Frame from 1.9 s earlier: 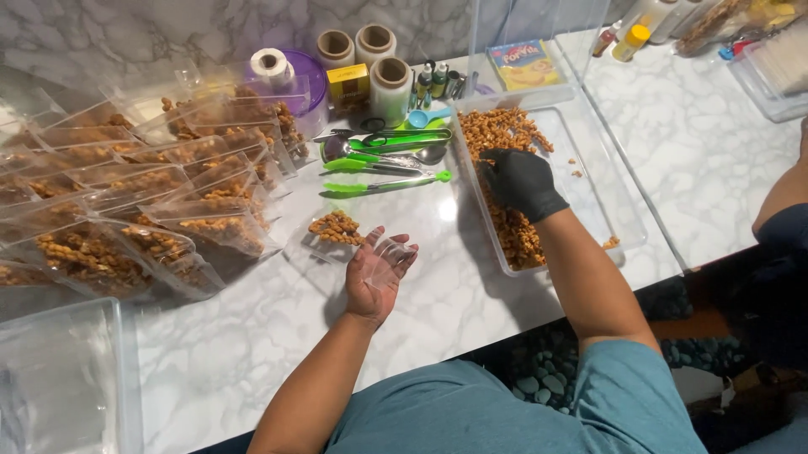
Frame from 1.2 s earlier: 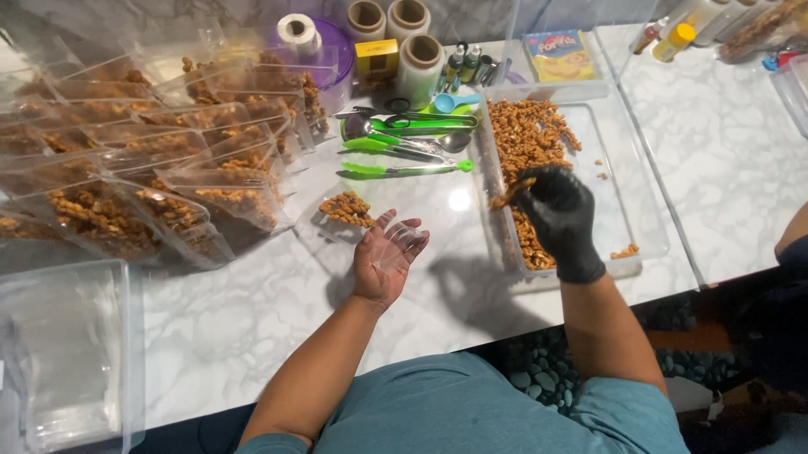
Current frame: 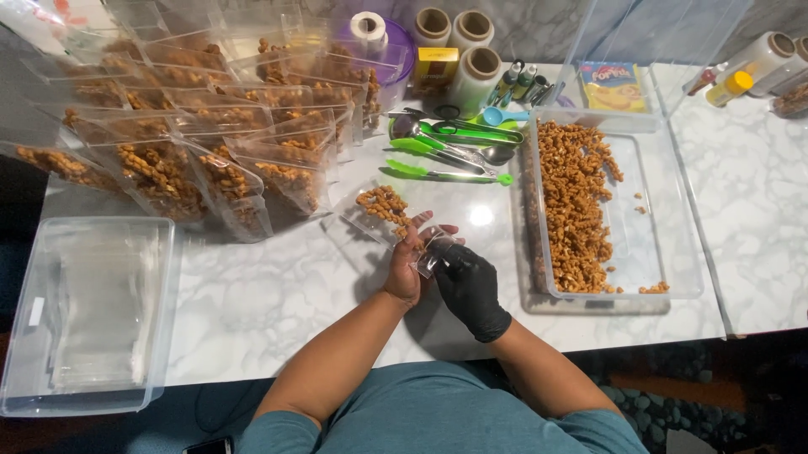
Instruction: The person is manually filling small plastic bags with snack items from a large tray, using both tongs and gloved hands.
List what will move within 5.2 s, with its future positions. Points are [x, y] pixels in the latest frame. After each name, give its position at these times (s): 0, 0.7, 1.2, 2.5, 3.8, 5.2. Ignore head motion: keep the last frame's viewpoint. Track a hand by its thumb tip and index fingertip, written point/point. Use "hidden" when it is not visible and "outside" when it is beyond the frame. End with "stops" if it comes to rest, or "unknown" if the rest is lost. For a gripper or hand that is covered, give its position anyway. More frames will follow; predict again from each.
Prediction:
caramel snack cluster: [426, 239] [415, 225] hidden hidden hidden hidden
left hand: [407, 231]/[427, 214] [415, 238]/[431, 218] [414, 239]/[434, 219] [424, 246]/[439, 220] [437, 243]/[447, 220] [414, 237]/[428, 206]
right hand: [438, 259]/[435, 249] [439, 280]/[435, 275] [426, 281]/[419, 232] [422, 281]/[436, 279] [428, 270]/[421, 249] [432, 271]/[424, 245]

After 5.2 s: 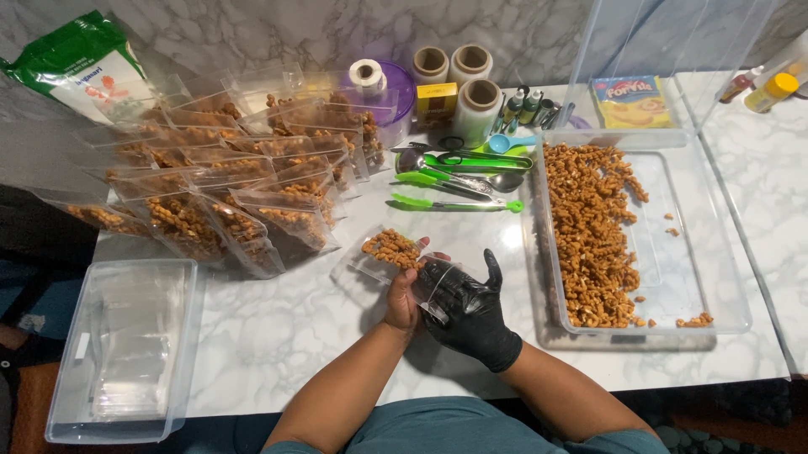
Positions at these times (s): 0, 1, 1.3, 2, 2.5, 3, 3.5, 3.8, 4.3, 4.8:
caramel snack cluster: hidden hidden hidden hidden hidden hidden hidden [545, 270] [439, 279] [426, 264]
right hand: [428, 306]/[417, 280] [428, 317]/[411, 286] [430, 311]/[410, 282] [473, 296]/[471, 286] [569, 283]/[586, 266] [609, 230]/[593, 202] [630, 223]/[630, 226] [558, 291]/[562, 276] [460, 299]/[448, 277] [446, 285]/[453, 292]

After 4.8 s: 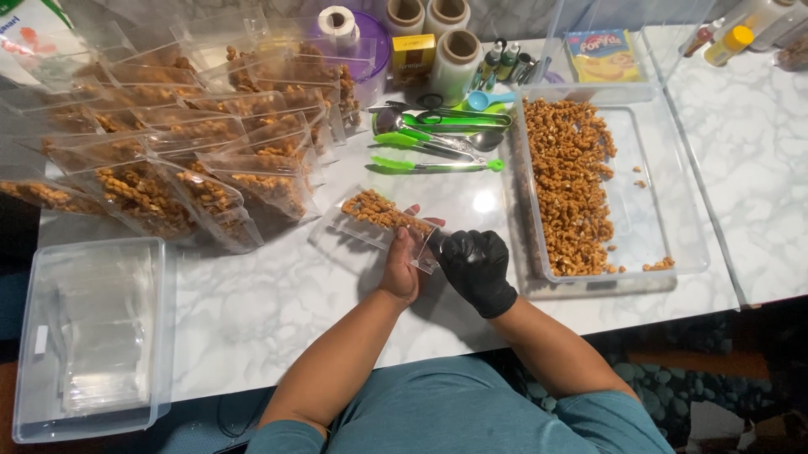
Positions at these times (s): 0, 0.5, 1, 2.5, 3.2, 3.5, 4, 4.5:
caramel snack cluster: hidden hidden hidden hidden [571, 221] [567, 217] [598, 207] [445, 252]
left hand: [399, 229]/[416, 209] [392, 225]/[410, 207] [404, 226]/[422, 207] [392, 222]/[423, 207] [393, 222]/[425, 207] [391, 222]/[423, 207] [391, 221]/[425, 206] [376, 227]/[422, 207]
right hand: [439, 247]/[447, 253] [441, 257]/[437, 256] [434, 260]/[424, 241] [559, 210]/[569, 181] [556, 226]/[558, 212] [551, 216]/[556, 210] [576, 201]/[586, 197] [456, 257]/[455, 248]

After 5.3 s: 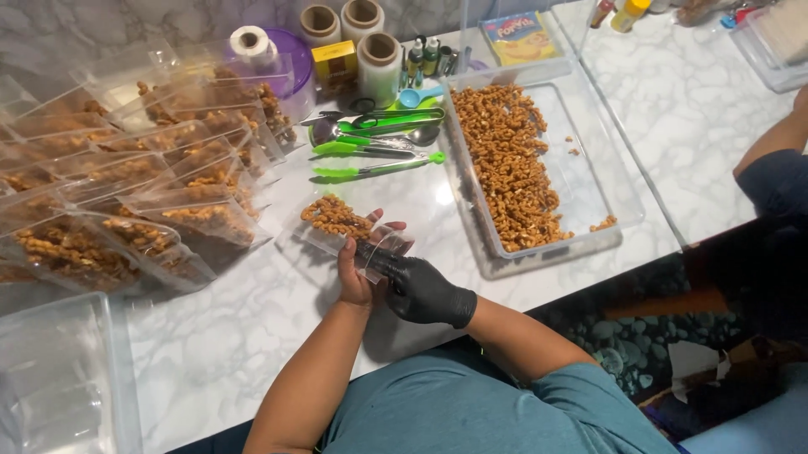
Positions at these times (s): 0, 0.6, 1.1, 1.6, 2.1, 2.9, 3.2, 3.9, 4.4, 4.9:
clear plastic snack bag: [352, 232] [350, 232] [350, 231] [342, 232] [333, 237] stops
caramel snack cluster: hidden hidden [488, 154] [509, 151] [403, 238] [370, 256] [357, 250] [372, 249] [375, 248] [365, 251]
left hand: [349, 238]/[379, 214] [343, 239]/[375, 212] [343, 237]/[375, 211] [337, 239]/[364, 210] [328, 241]/[357, 210] [323, 238]/[358, 210] [325, 236]/[358, 210] [323, 236]/[359, 211] stops
right hand: [384, 277]/[354, 255] [488, 173]/[482, 141] [486, 164]/[482, 147] [493, 161]/[492, 145] [412, 248]/[402, 234] [380, 262]/[369, 245] [381, 259]/[369, 249] [383, 248]/[375, 238] [393, 250]/[387, 239] [359, 267]/[359, 241]

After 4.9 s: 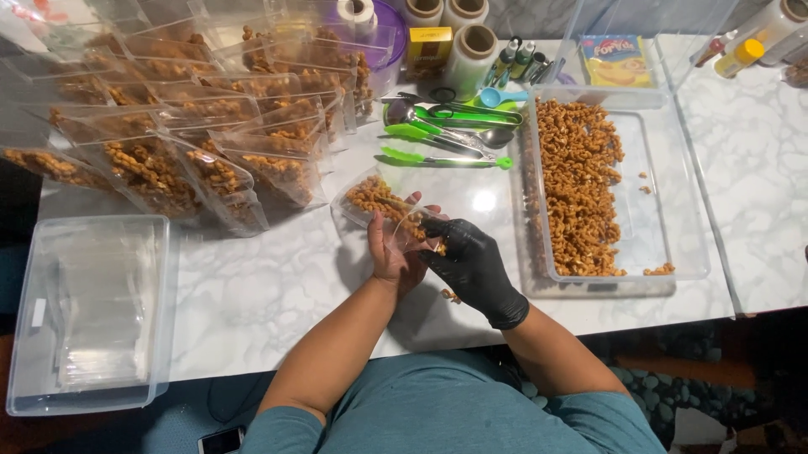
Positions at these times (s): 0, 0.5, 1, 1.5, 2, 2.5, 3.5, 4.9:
right hand: [414, 249]/[420, 224] [444, 241]/[444, 236] [425, 247]/[416, 236] [415, 264]/[403, 241] [425, 269]/[413, 250] [457, 294]/[457, 284] [431, 265]/[425, 247] [564, 205]/[575, 190]

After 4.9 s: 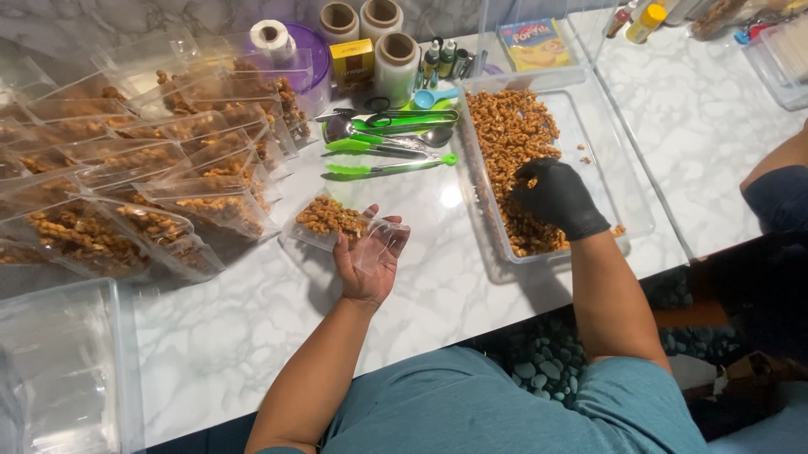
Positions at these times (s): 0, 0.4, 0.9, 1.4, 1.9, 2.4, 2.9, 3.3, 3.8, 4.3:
clear plastic snack bag: [348, 228] [340, 231] [337, 233] [336, 233] [337, 234] [349, 238] [393, 207] [395, 222] [398, 253] [403, 256]
caramel snack cluster: [529, 183] [496, 196] [383, 252] [367, 242] [356, 237] hidden hidden hidden hidden hidden
left hand: [336, 236]/[374, 207] [331, 239]/[366, 208] [333, 240]/[366, 210] [332, 240]/[361, 212] [342, 240]/[367, 212] [379, 241]/[374, 206] [459, 321]/[455, 309] [401, 257]/[381, 241] [370, 228]/[379, 235] [376, 231]/[384, 240]
right hand: [512, 191]/[520, 175] [495, 204]/[491, 182] [386, 257]/[384, 236] [397, 260]/[384, 259] [403, 268]/[379, 252] [390, 261]/[392, 249] [415, 204]/[417, 207] [423, 203]/[422, 207] [423, 248]/[412, 226] [417, 253]/[412, 233]

